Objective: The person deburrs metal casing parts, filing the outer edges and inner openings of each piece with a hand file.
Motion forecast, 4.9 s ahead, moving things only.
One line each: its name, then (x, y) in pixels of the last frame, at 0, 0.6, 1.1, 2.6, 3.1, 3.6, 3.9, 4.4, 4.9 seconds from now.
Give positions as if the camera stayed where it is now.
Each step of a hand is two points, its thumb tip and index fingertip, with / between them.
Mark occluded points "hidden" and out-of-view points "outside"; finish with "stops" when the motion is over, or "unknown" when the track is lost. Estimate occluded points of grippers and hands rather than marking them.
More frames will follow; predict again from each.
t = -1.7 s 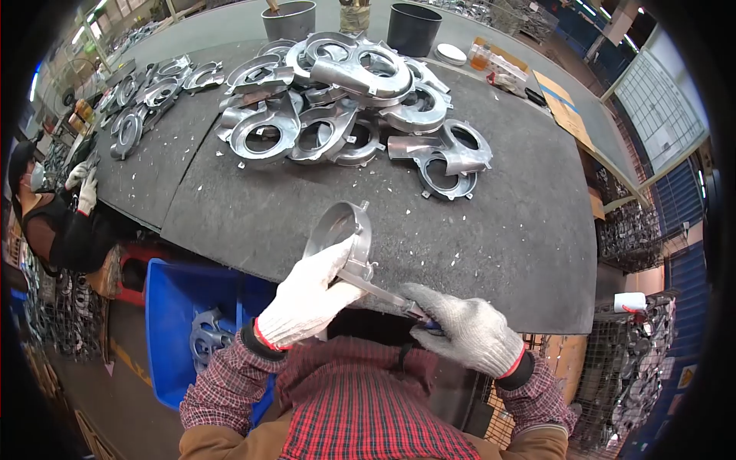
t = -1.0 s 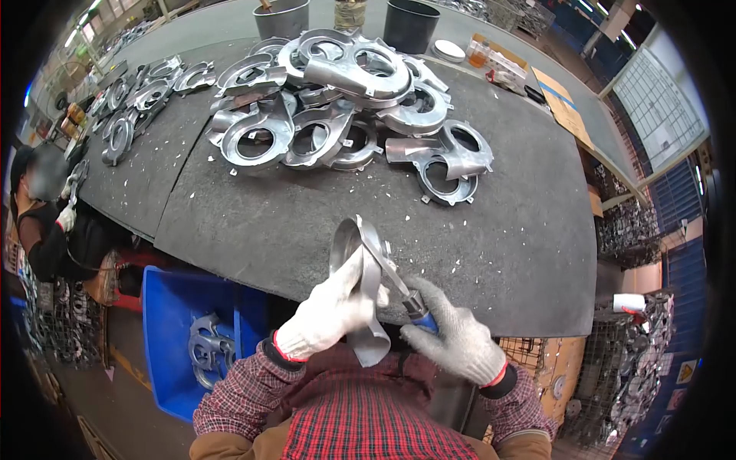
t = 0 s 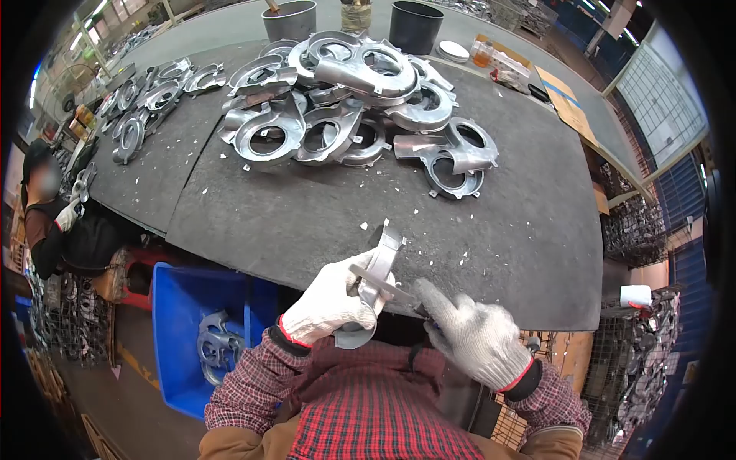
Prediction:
blue-handled file tool: (419, 306) (418, 320) (417, 319) (503, 292) (402, 319) (372, 308) (361, 295) (346, 272) (368, 273)
silver metal casing: (375, 278) (377, 278) (382, 275) (212, 336) stops
silver metal casing: (459, 144) (459, 144) (459, 144) (492, 129) (342, 255) (348, 258) (347, 257) (350, 257) (364, 251)
left hand: (377, 320)/(393, 259) (374, 350)/(394, 272) (369, 347)/(388, 267) (497, 166)/(487, 111) (302, 248)/(292, 221) (295, 238)/(295, 222) (294, 238)/(292, 221) (293, 248)/(299, 236) (322, 291)/(328, 271)
right hand: (433, 330)/(422, 283) (430, 347)/(416, 298) (431, 344)/(416, 295) (500, 286)/(508, 268) (418, 347)/(409, 296) (397, 334)/(366, 293) (383, 320)/(356, 275) (371, 304)/(351, 264) (389, 298)/(371, 256)

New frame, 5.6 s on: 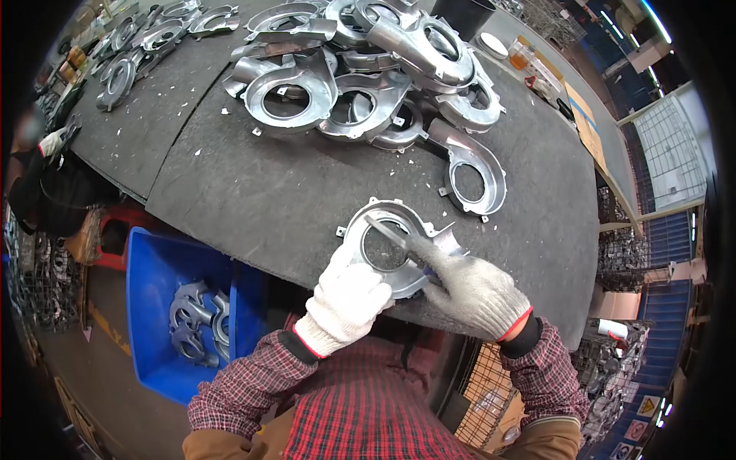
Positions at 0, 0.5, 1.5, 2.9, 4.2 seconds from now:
blue-handled file tool: (414, 252) (463, 283) (427, 325) (448, 294) (429, 335)
silver metal casing: (392, 246) (401, 249) (438, 233) (483, 222) (369, 331)
left hand: (384, 304)/(381, 296) (388, 305)/(394, 288) (392, 226)/(389, 234) (462, 231)/(452, 217) (379, 341)/(368, 304)
right hand: (432, 288)/(418, 241) (477, 312)/(469, 268) (450, 348)/(408, 309) (453, 323)/(453, 273) (432, 358)/(432, 318)

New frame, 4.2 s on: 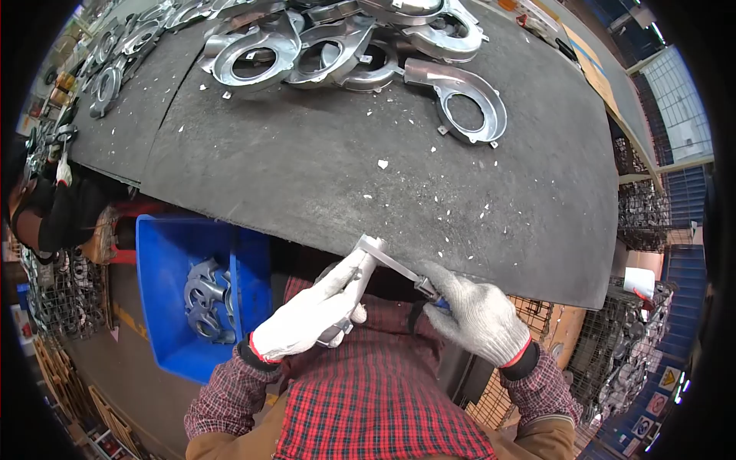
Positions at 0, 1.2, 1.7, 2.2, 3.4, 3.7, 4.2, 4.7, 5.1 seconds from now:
blue-handled file tool: (423, 285) (412, 303) (408, 306) (401, 302) (443, 292) (454, 263) (447, 268) stops
silver metal casing: (354, 282) (349, 282) (351, 278) (345, 281) (376, 199) (393, 167) (395, 167) (412, 182) (403, 171)
left hand: (359, 291)/(356, 254) (355, 292)/(356, 252) (357, 285)/(353, 248) (355, 317)/(356, 287) (407, 294)/(399, 190) (418, 245)/(403, 179) (415, 239)/(401, 180) (414, 259)/(418, 196) (412, 246)/(412, 185)
right hand: (430, 312)/(425, 265) (424, 333)/(404, 293) (411, 333)/(410, 279) (406, 338)/(396, 286) (447, 326)/(440, 266) (444, 307)/(449, 235) (438, 306)/(454, 237) (455, 300)/(459, 243) (442, 300)/(451, 242)

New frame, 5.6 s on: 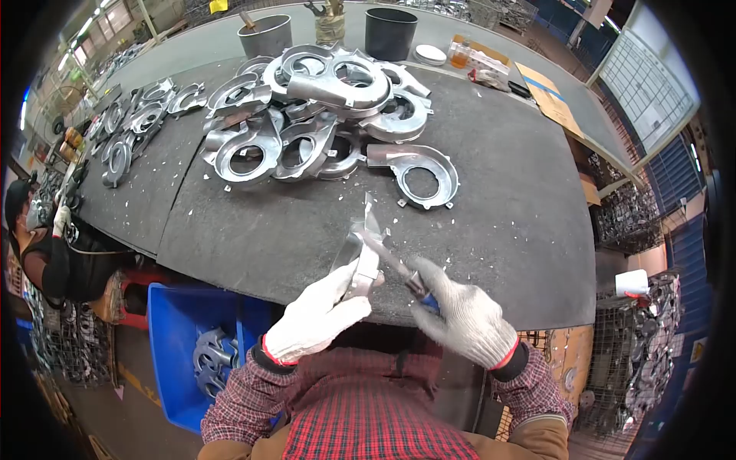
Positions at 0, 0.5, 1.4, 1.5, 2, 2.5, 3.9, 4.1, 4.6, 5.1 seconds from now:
blue-handled file tool: (414, 283) (416, 298) (404, 321) (405, 325) (429, 300) (435, 296) (414, 304) (419, 292) (431, 286) (415, 317)
silver metal casing: (365, 253) (364, 261) (353, 272) (354, 273) (377, 259) (383, 273) (357, 242) (369, 249) (377, 256) (328, 249)
left hand: (368, 304)/(375, 272) (360, 307)/(371, 285) (361, 315)/(366, 280) (362, 314)/(367, 279) (376, 319)/(385, 273) (368, 323)/(387, 280) (379, 278)/(377, 245) (373, 295)/(382, 273) (375, 291)/(381, 279) (369, 303)/(367, 270)
right hand: (415, 312)/(416, 265) (430, 323)/(420, 279) (406, 352)/(396, 300) (408, 354)/(399, 302) (434, 328)/(428, 275) (458, 321)/(442, 280) (406, 332)/(414, 274) (413, 322)/(415, 267) (434, 312)/(429, 264) (412, 351)/(406, 298)

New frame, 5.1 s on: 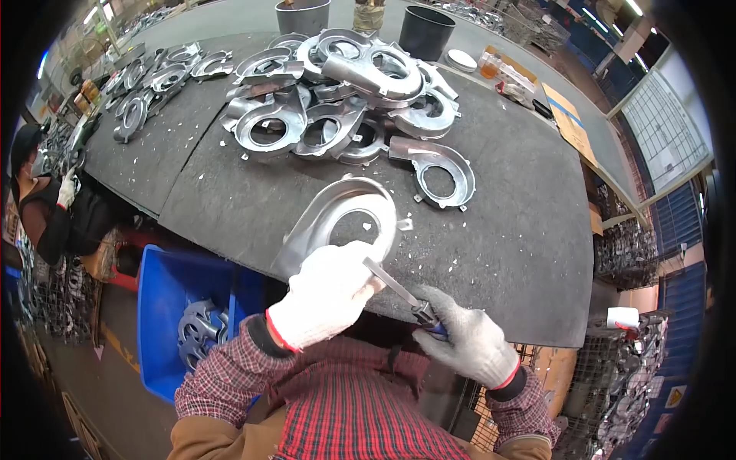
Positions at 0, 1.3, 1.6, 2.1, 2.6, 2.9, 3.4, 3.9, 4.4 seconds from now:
blue-handled file tool: (422, 312) (430, 323) (425, 327) (423, 301) (420, 297) (425, 295) (422, 300) (413, 308) (430, 295)
silver metal casing: (345, 230) (385, 269) (359, 247) (358, 273) (371, 276) (371, 275) (370, 269) (369, 270) (373, 278)
left hand: (379, 292)/(382, 258) (373, 324)/(393, 290) (373, 313)/(388, 274) (379, 278)/(388, 242) (386, 267)/(391, 240) (388, 324)/(399, 244) (377, 318)/(398, 249) (364, 324)/(394, 253) (367, 327)/(390, 267)
right hand: (414, 345)/(416, 291) (435, 350)/(426, 303) (425, 362)/(415, 313) (414, 332)/(422, 276) (410, 327)/(420, 275) (421, 317)/(428, 269) (431, 329)/(429, 283) (414, 339)/(410, 289) (435, 327)/(435, 278)

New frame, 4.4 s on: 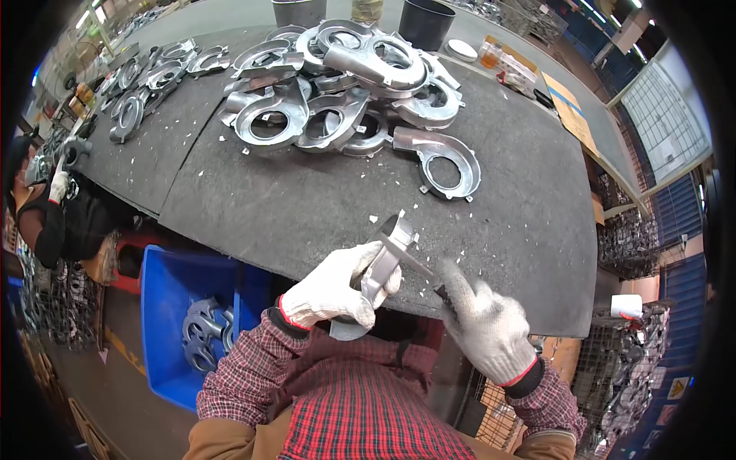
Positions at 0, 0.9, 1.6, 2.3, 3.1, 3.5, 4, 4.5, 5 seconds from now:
blue-handled file tool: (440, 287) (401, 372) (494, 284) (477, 297) (392, 311) (369, 269) (387, 263) (412, 259) (418, 256)
silver metal casing: (381, 271) (356, 272) (274, 290) (211, 301) stops
silver metal casing: (443, 163) (443, 163) (444, 165) (386, 230) (366, 258) (365, 257) (378, 256) (392, 252) (399, 250)
left hand: (381, 324)/(400, 260) (339, 350)/(361, 271) (437, 194)/(443, 186) (387, 214)/(379, 183) (324, 232)/(325, 220) (315, 223)/(313, 208) (337, 261)/(345, 249) (371, 296)/(375, 283) (384, 297)/(389, 286)
right hand: (446, 320)/(445, 270) (415, 396)/(380, 356) (483, 292)/(489, 274) (468, 314)/(488, 269) (406, 338)/(389, 292) (385, 301)/(371, 258) (409, 290)/(392, 246) (431, 287)/(418, 246) (443, 283)/(425, 241)

